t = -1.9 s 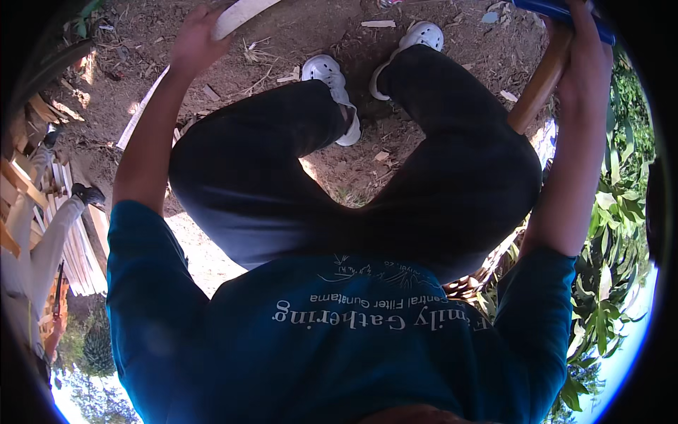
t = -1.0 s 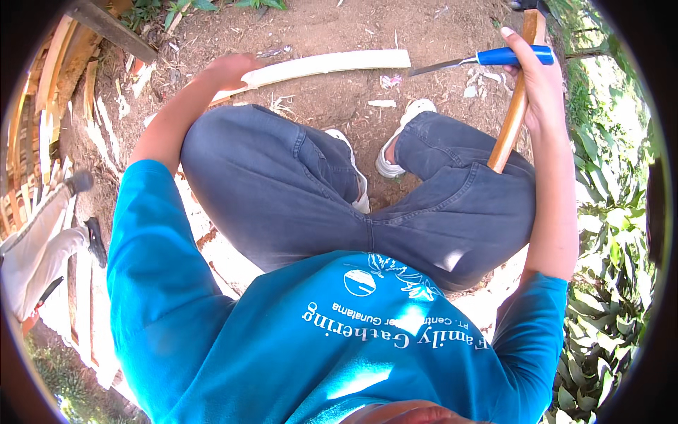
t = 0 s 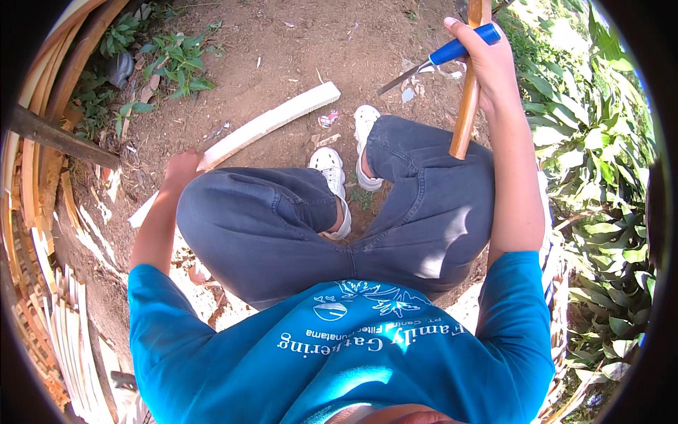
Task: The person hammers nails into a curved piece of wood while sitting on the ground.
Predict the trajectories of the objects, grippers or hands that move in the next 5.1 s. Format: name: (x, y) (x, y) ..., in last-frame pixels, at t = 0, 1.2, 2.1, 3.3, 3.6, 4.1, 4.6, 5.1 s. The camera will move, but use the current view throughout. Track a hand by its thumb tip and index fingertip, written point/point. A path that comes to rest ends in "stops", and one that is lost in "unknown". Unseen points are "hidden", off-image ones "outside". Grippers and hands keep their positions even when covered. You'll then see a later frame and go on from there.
curved pale wooden strip: (229, 145) (260, 120) (257, 147) (257, 147) (257, 147) (228, 130) (215, 141) (191, 172)
blue-handled chisel: (436, 58) (450, 73) (456, 63) (475, 115) (447, 92) (432, 88) (427, 99) (391, 105)
claw hammer with wooden handle: (472, 76) (486, 88) (491, 85) (503, 144) (471, 115) (471, 97) (462, 93) (424, 91)
left hand: (199, 171)/(197, 157) (223, 134)/(229, 113) (201, 156)/(199, 160) (200, 111)/(198, 96) (173, 155)/(172, 136) (222, 128)/(222, 101) (215, 150)/(211, 131) (183, 196)/(173, 182)
right hand: (448, 20)/(463, 30) (463, 39)/(472, 48) (483, 30)/(494, 40) (510, 58)/(518, 65) (456, 41)/(475, 54) (440, 38)/(450, 39) (432, 44)/(440, 43) (399, 60)/(404, 57)

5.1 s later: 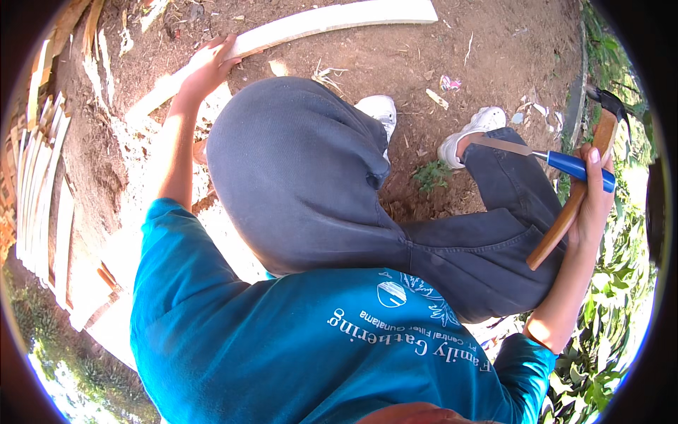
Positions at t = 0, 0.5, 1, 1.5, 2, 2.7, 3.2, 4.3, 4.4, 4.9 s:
curved pale wooden strip: (268, 35) (292, 37) stops
blue-handled chisel: (551, 158) (476, 67) (452, 44) (464, 39) (443, 56) (447, 54) (447, 52) (444, 56) stops
claw hammer with wooden handle: (583, 182) (520, 100) (485, 76) (478, 84) (531, 153) (513, 147) (508, 140) (501, 142) stops
left hand: (237, 57)/(233, 35) (275, 44)/(276, 9) (362, 19)/(365, 7) (472, 48)/(474, 24) (471, 73)/(467, 64) (478, 62)/(476, 55) (476, 62)/(475, 57) (470, 66)/(470, 62) stops
right hand: (594, 149)/(588, 138) (509, 47)/(514, 53) (477, 31)/(489, 41) (467, 25)/(482, 25) (544, 110)/(534, 110) (531, 112)/(523, 115) (519, 99)/(514, 107) (510, 101)/(510, 108) (513, 100)/(512, 107) (505, 100)/(503, 106)

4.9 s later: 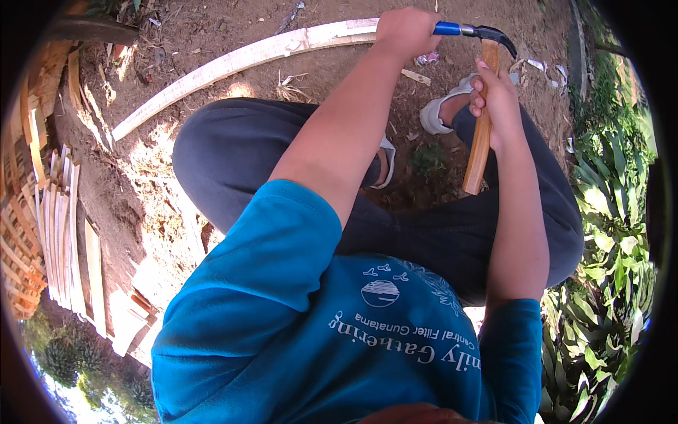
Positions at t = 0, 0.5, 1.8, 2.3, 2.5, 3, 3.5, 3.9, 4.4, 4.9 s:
left hand: (437, 39)/(433, 31) (431, 36)/(430, 31) (437, 28)/(433, 25) (431, 30)/(431, 27) (427, 33)/(425, 30) (433, 29)/(431, 25) (432, 30)/(433, 26) (425, 31)/(424, 28) (436, 28)/(433, 27) (427, 27)/(427, 26)
right hand: (479, 63)/(479, 70) (480, 60)/(480, 68) (485, 54)/(486, 60) (472, 63)/(474, 72) (466, 62)/(468, 71) (498, 62)/(500, 69) (480, 60)/(481, 67) (473, 61)/(474, 69) (498, 55)/(499, 62) (476, 60)/(476, 67)

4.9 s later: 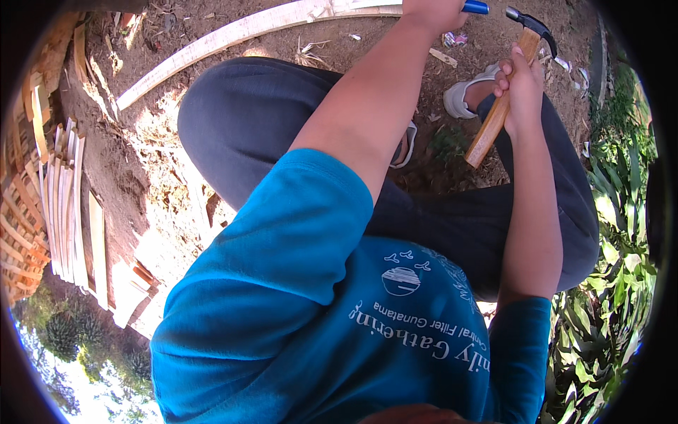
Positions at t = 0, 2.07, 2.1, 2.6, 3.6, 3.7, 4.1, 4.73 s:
claw hammer with wooden handle: (506, 92) (524, 88) (525, 89) (516, 88) (513, 94) (517, 91) (524, 89) (513, 88)
right hand: (511, 47)/(510, 54) (528, 42)/(527, 45) (531, 42)/(530, 46) (518, 41)/(514, 45) (515, 46)/(514, 54) (516, 46)/(514, 54) (529, 44)/(528, 49) (515, 42)/(507, 41)

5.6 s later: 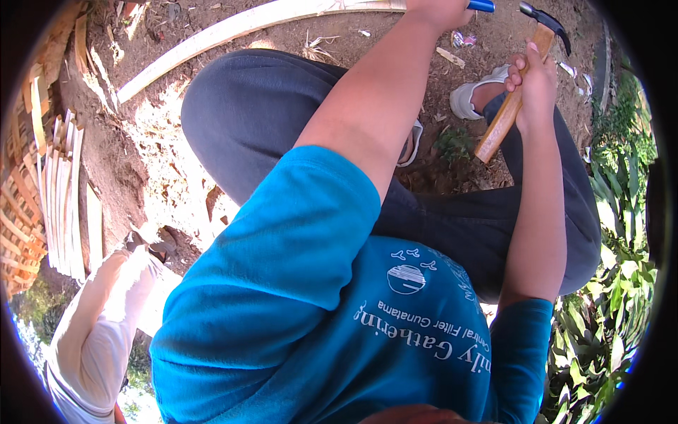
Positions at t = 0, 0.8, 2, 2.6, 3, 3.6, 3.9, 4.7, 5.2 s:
left hand: (465, 5)/(463, 5) (459, 4)/(457, 2) (450, 15)/(447, 14) (477, 11)/(475, 6) (478, 7)/(474, 3) (470, 8)/(470, 7) stops
right hand: (525, 42)/(522, 48) (519, 42)/(514, 43) (511, 43)/(510, 50) (539, 48)/(532, 46) (533, 47)/(527, 48) (528, 46)/(523, 50) (523, 46)/(522, 51) (531, 41)/(529, 52) (522, 37)/(514, 31)

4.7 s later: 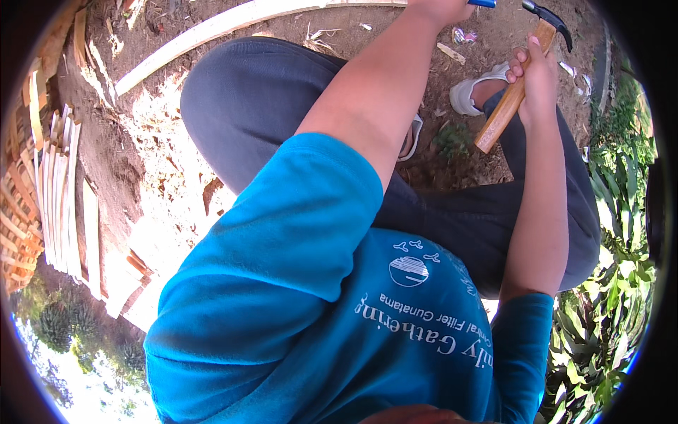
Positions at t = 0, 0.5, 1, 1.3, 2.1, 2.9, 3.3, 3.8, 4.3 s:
blue-handled chisel: (441, 2) (444, 3) (445, 2) (445, 2) (438, 2) (455, 2) outside outside outside
claw hammer with wooden handle: (519, 82) (519, 84) (542, 87) (528, 90) (520, 97) (543, 86) (541, 89) (545, 92) (535, 84)
left hand: (464, 3)/(463, 1) (469, 2)/outside (471, 3)/(465, 0) (474, 2)/outside (469, 2)/(468, 1) (484, 7)/(477, 1) (481, 6)/outside (479, 7)/(482, 1) (482, 2)/outside
right hand: (530, 37)/(527, 47) (520, 33)/(512, 27) (548, 40)/(541, 36) (531, 44)/(522, 43) (513, 47)/(513, 51) (553, 43)/(546, 41) (553, 48)/(544, 40) (560, 52)/(552, 46) (544, 42)/(533, 37)

